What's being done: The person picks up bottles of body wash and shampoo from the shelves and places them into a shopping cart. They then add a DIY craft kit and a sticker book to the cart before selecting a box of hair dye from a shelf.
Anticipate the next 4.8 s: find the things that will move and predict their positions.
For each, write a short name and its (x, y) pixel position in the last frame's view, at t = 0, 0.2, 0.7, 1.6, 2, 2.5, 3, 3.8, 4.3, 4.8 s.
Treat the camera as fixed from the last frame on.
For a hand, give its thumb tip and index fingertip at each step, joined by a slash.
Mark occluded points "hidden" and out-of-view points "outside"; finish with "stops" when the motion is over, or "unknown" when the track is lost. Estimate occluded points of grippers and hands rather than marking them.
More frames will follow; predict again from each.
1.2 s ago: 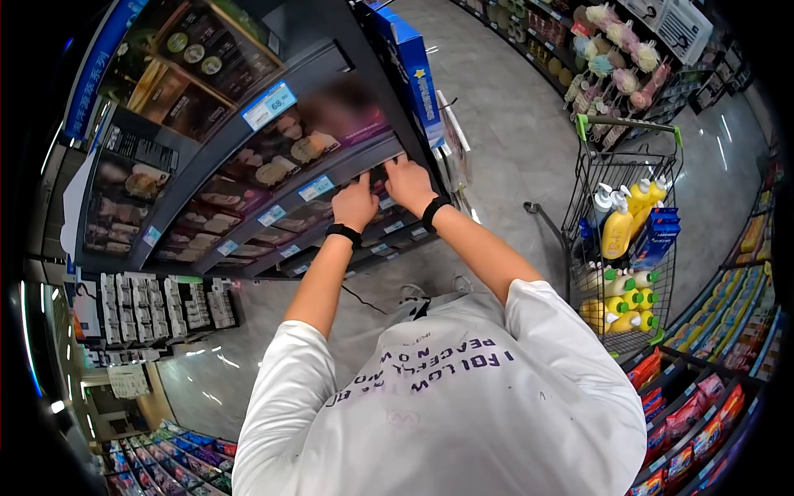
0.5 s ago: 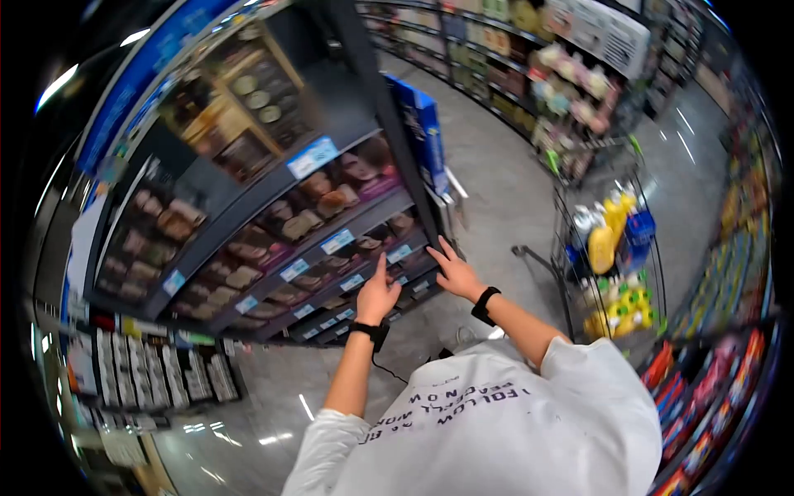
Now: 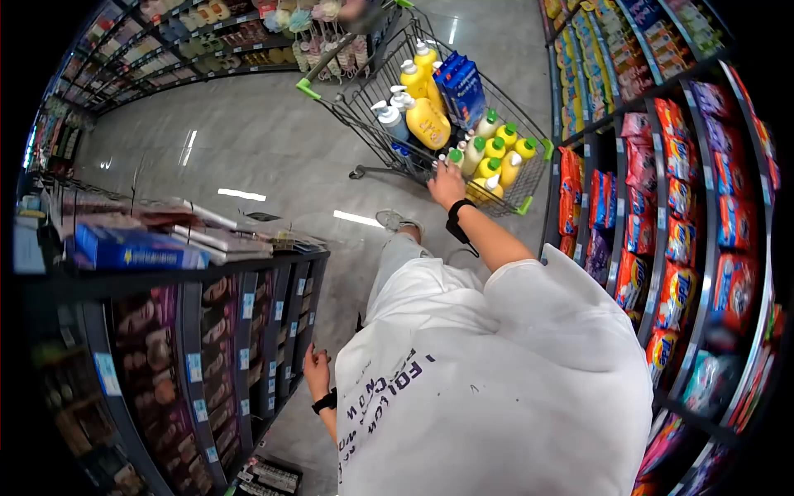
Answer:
wire shopping cart with green corners: (440, 126) (448, 116) (439, 86) (448, 97) stops
plastic-wrapped sticker book with pink cartoon girl: (230, 236) (230, 236) (230, 236) (232, 223) (225, 188) (320, 170) (465, 172) (443, 105) (434, 115) (440, 110)
left hand: (321, 349)/(309, 338) (328, 313)/(320, 307) (318, 300)/(313, 298) (271, 218)/(267, 230) (256, 176)/(272, 195) (294, 181)/(297, 202) (438, 166)/(437, 162) (436, 116)/(429, 108) (429, 124)/(420, 116) (432, 121)/(424, 116)
right hand: (429, 176)/(437, 159) (428, 157)/(432, 152) (422, 146)/(432, 145) (205, 210)/(195, 214) (206, 161)/(197, 169) (331, 137)/(323, 135) (506, 182)/(505, 178) (511, 102)/(501, 97) (520, 120)/(511, 121) (471, 80)/(457, 68)

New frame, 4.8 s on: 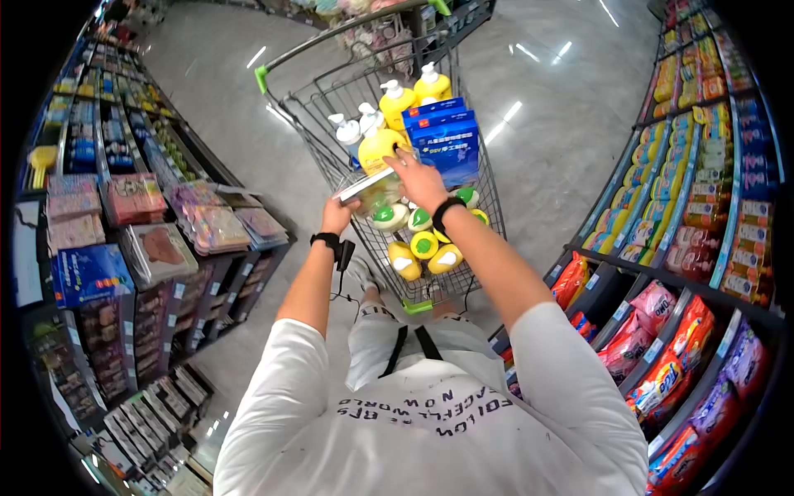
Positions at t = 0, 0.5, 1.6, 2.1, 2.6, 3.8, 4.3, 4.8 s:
plastic-wrapped sticker book with pink cartoon girl: (373, 190) (384, 182) (391, 178) (391, 178) (391, 178) hidden hidden hidden
plastic-wrapped sticker book with brown cartoon figure: (159, 252) (159, 252) (158, 245) (150, 218) (310, 173) (388, 182) stops
left hand: (357, 200)/(354, 189) (301, 226)/(296, 204) (163, 268)/(162, 264) (135, 249)/(136, 246) (247, 195)/(252, 188) (334, 217)/(329, 195) (325, 353)/(327, 349) (347, 430)/(349, 429)
right hand: (404, 178)/(392, 157) (392, 154)/(389, 151) (165, 265)/(155, 250) (160, 266)/(145, 243) (323, 204)/(332, 175) (470, 312)/(468, 306) (434, 304)/(433, 295) (429, 333)/(427, 327)

